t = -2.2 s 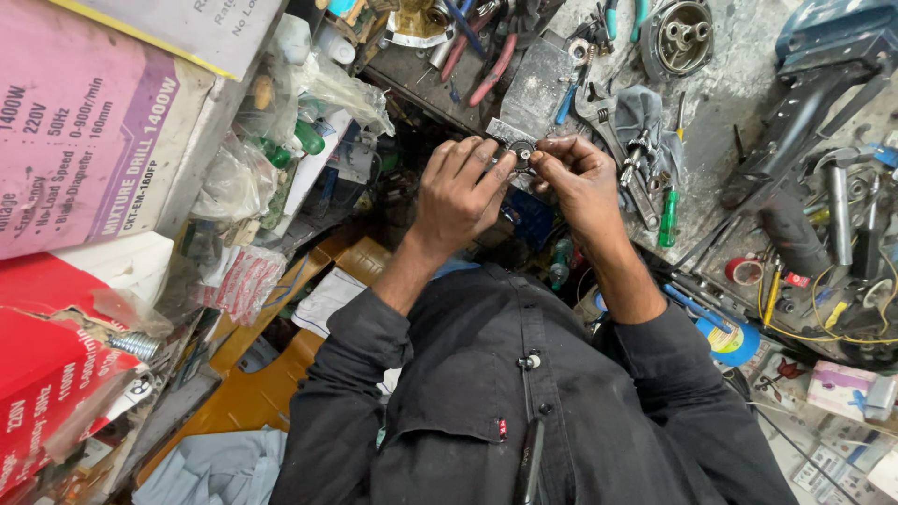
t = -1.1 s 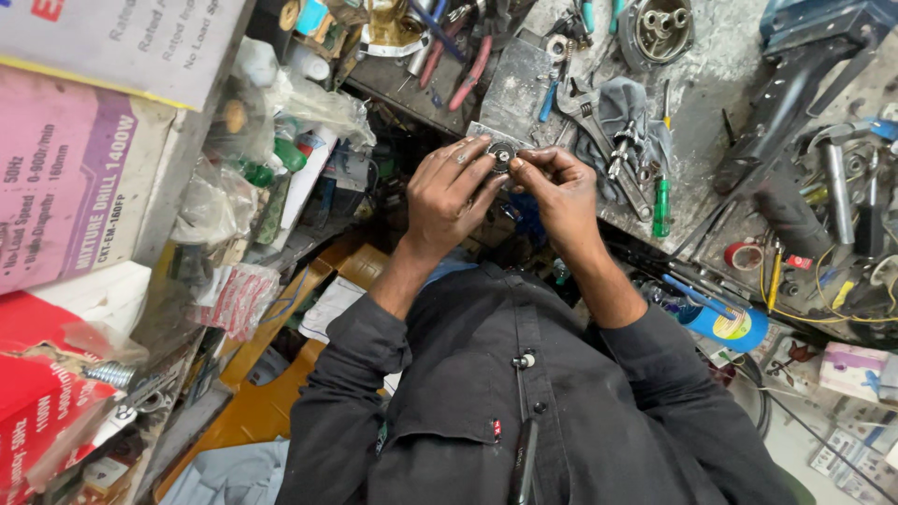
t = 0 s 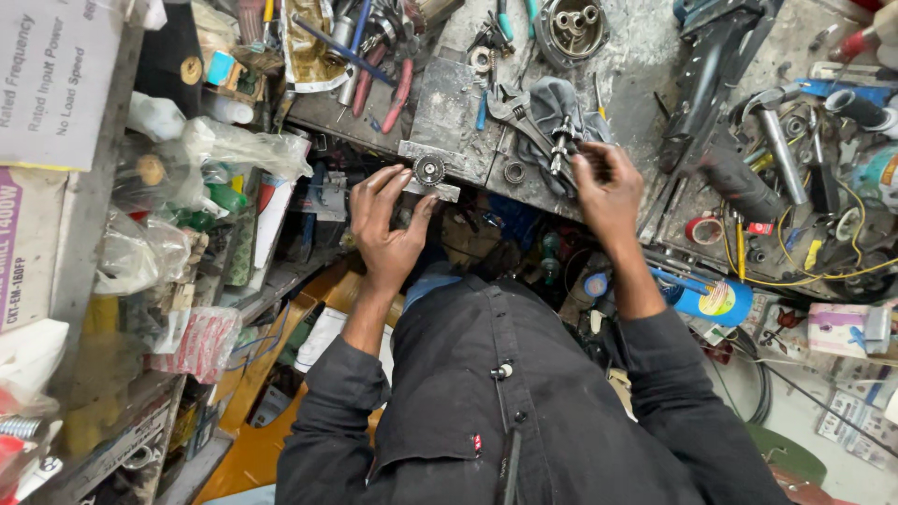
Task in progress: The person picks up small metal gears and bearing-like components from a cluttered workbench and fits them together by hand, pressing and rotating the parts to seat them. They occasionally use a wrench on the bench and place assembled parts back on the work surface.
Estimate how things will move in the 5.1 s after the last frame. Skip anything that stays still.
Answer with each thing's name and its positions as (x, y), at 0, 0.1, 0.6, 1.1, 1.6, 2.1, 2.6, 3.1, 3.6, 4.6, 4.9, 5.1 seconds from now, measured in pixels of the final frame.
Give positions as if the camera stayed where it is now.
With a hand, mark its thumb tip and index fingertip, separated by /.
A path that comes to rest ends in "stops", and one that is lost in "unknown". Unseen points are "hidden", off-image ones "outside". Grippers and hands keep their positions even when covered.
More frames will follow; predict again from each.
thin metal hex key: hidden hidden hidden hidden hidden (607, 155) (553, 158) (479, 163) (432, 168) (435, 168) (439, 163) (446, 165)
left hand: (430, 195)/(409, 172) (427, 199)/(404, 175) (404, 209)/(389, 190) (396, 211)/(382, 191) (406, 210)/(392, 189) (402, 214)/(387, 194) (409, 210)/(393, 187) (458, 188)/(419, 146) (448, 183)/(423, 146) (448, 186)/(421, 148) (443, 185)/(421, 146) (439, 190)/(421, 148)
right hand: (580, 159)/(584, 149) (576, 153)/(581, 143) (612, 168)/(613, 155) (610, 160)/(616, 148) (603, 166)/(604, 157) (609, 149)/(614, 140) (595, 170)/(606, 152) (492, 185)/(489, 158) (441, 183)/(423, 159) (442, 180)/(423, 155) (429, 180)/(439, 154) (429, 180)/(452, 160)

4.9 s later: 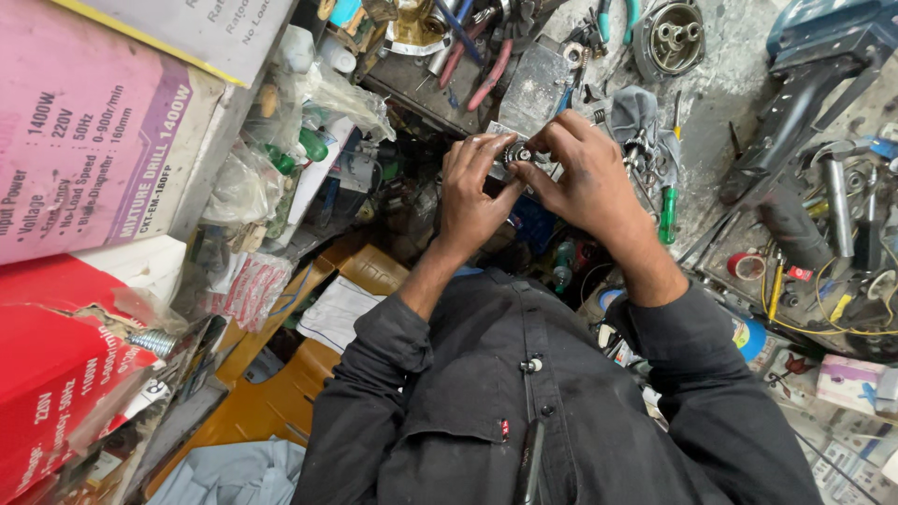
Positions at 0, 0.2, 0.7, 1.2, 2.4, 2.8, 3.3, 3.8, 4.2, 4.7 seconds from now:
right hand: (517, 169)/(534, 144) (512, 169)/(541, 153) (534, 170)/(514, 139) (544, 185)/(512, 157) (505, 171)/(540, 149) (511, 168)/(536, 149) (513, 164)/(527, 147) (514, 166)/(525, 146) (522, 171)/(520, 147) (510, 175)/(539, 145)

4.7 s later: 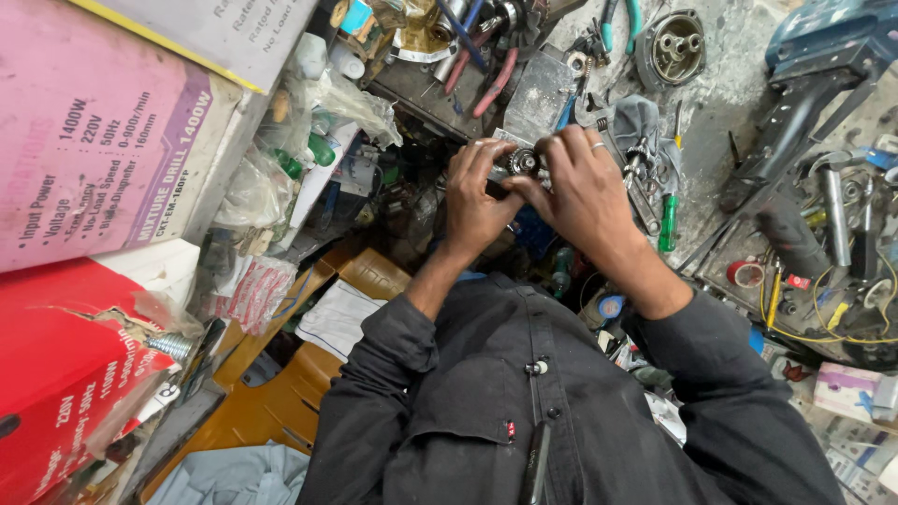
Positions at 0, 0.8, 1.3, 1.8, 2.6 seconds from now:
small round metal gear with bearing hub: (523, 163) (520, 163) (521, 162) (504, 165) (516, 166)
right hand: (514, 182)/(544, 152) (520, 172)/(529, 153) (516, 172)/(538, 169) (525, 183)/(528, 157) (586, 177)/(600, 157)

